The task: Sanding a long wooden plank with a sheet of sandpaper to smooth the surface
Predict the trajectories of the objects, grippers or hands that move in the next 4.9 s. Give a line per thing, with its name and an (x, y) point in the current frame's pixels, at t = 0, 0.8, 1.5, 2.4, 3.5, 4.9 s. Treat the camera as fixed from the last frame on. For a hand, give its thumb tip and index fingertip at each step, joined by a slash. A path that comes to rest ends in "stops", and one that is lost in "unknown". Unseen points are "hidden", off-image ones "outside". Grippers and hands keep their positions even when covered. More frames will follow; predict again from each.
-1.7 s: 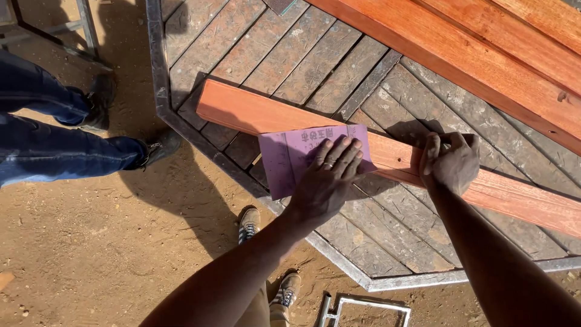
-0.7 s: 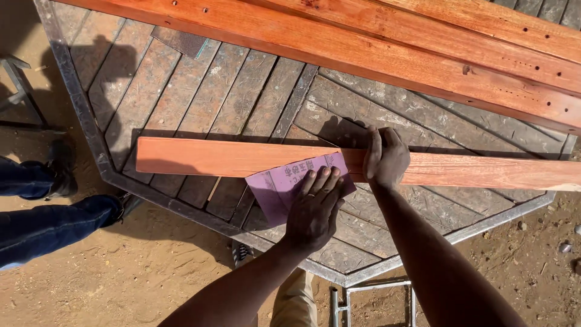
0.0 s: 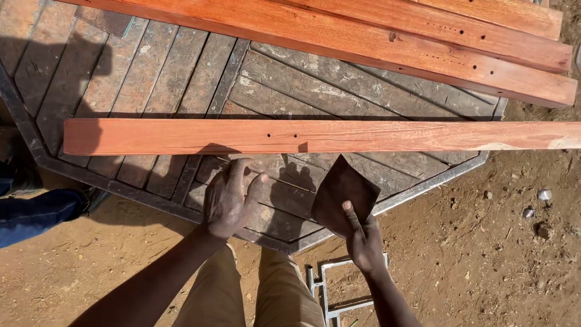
long narrow reddish wooden plank: (409, 136) (401, 129) (385, 137) (384, 144) (362, 139) (356, 135)
purple sandpaper sheet: (345, 195) (390, 150) (298, 194) (245, 184) (227, 182) (209, 178)
left hand: (263, 178)/(253, 164) (165, 104)/(146, 113) (160, 98)/(145, 105) (157, 98)/(146, 103) (158, 97)/(138, 106) (159, 95)/(139, 104)
right hand: (346, 210)/(338, 201) (376, 138)/(424, 139) (322, 161)/(321, 164) (266, 152)/(264, 168) (247, 157)/(252, 167) (231, 152)/(231, 163)

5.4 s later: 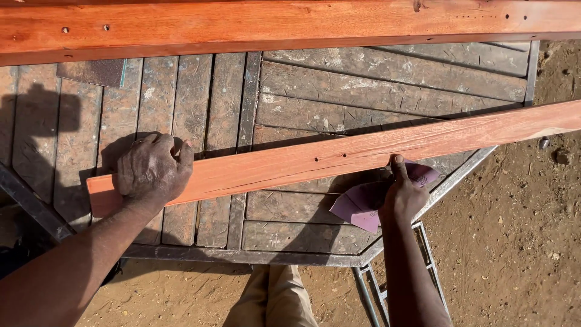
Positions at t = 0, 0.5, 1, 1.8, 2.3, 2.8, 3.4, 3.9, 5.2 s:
long narrow reddish wooden plank: (454, 135) (447, 152) (455, 146) (432, 128) (390, 141) (364, 161) (199, 177) (114, 185) (371, 140)
purple sandpaper sheet: (379, 197) (354, 213) (332, 251) (396, 179) (371, 149) (359, 153) (104, 179) (174, 175) (269, 171)
left hand: (189, 143)/(170, 159) (221, 202)/(218, 158) (215, 203)/(216, 153) (95, 142)/(91, 153) (64, 139)/(60, 178) (13, 185)/(53, 171) (15, 183)/(38, 166) (27, 183)/(51, 166) (38, 176)/(56, 167)
right hand: (400, 166)/(404, 180) (365, 177)/(368, 190) (351, 234)/(349, 233) (402, 143)/(404, 133) (335, 113)/(350, 112) (313, 123)/(325, 121) (12, 181)/(12, 150) (108, 162)/(120, 139) (221, 192)/(189, 133)

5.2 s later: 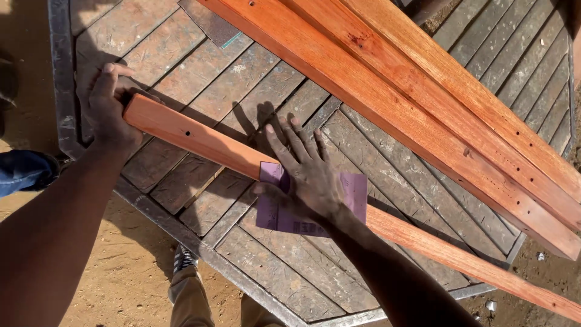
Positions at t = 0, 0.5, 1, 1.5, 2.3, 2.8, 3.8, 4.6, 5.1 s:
long narrow reddish wooden plank: (395, 231) (167, 122) (153, 122) (152, 121) (308, 189) (421, 247) (467, 265) (387, 235) (384, 235)
purple sandpaper sheet: (310, 202) (232, 166) (212, 164) (208, 162) (227, 169) (390, 241) (444, 266) (460, 280) (396, 261)
left hand: (110, 69)/(129, 72) (111, 70)/(127, 72) (112, 72)/(125, 73) (107, 68)/(128, 69) (128, 75)/(142, 78) (112, 73)/(125, 85) (110, 70)/(132, 83) (232, 189)/(233, 152) (302, 224)/(313, 181)
right hand: (257, 192)/(269, 128) (162, 149)/(182, 82) (152, 120)/(158, 74) (150, 118)/(145, 74) (175, 116)/(183, 81) (371, 201)/(391, 167) (424, 221)/(440, 200) (440, 277)/(445, 254) (372, 276)/(390, 239)

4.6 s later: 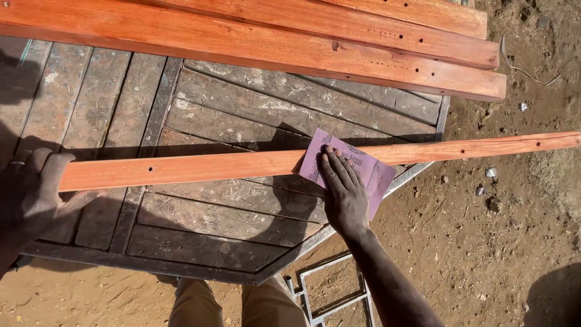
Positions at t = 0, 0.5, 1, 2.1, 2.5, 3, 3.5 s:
purple sandpaper sheet: (347, 173) (283, 184) (358, 174) (469, 134) (400, 156) (333, 158) (413, 162)
left hand: (100, 192)/(69, 159) (203, 191)/(197, 147) (190, 196)/(192, 152) (196, 193)/(188, 156) (195, 196)/(189, 159) (198, 193)/(190, 159) (192, 194)/(192, 156)
right hand: (332, 178)/(322, 156) (269, 207)/(262, 167) (343, 187)/(340, 162) (473, 153)/(461, 127) (377, 160)/(378, 135) (331, 177)/(318, 147) (388, 178)/(393, 154)

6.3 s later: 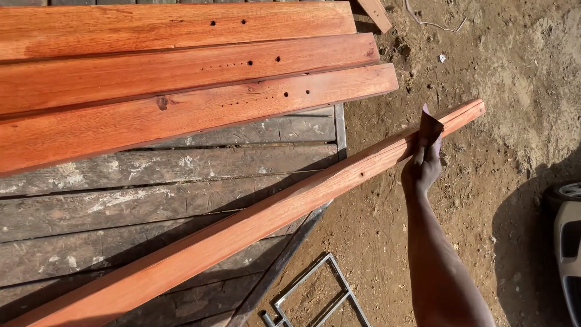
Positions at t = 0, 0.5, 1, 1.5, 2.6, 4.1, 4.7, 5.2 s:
long narrow reddish wooden plank: hidden hidden (181, 250) (182, 248) (201, 231) outside outside (180, 308)
purple sandpaper sheet: (429, 132) (391, 153) (323, 198) (255, 260) (171, 298) outside outside outside
right hand: (407, 146)/(406, 137) (371, 180)/(374, 166) (309, 225)/(315, 204) (249, 276)/(254, 246) outside/(146, 307) outside outside (260, 324)/(265, 326)

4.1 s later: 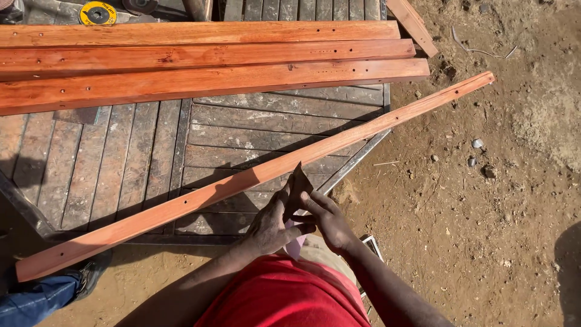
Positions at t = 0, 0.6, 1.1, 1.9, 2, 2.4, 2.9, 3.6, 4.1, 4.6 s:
long narrow reddish wooden plank: (289, 162) (289, 162) (294, 160) (286, 162) (284, 163) (283, 163) (281, 162) (278, 168) (275, 169) (273, 168)
purple sandpaper sheet: (297, 204) (321, 215) (331, 195) (298, 178) (302, 179) (306, 178) (316, 167) (328, 164) stops
left hand: (309, 217)/(292, 180) (318, 199)/(303, 210) (277, 180)/(274, 153) (270, 180)/(264, 159) (270, 179)/(264, 158) (271, 178)/(265, 157) (270, 180)/(264, 159) (263, 184)/(261, 161) stops
right hand: (299, 191)/(294, 187) (326, 189)/(324, 182) (338, 163)/(340, 169) (319, 155)/(326, 169) (325, 153)/(332, 167) (331, 153)/(338, 166) (339, 142)/(343, 158) (349, 137)/(348, 152) (346, 139)/(347, 156) (352, 137)/(357, 151)

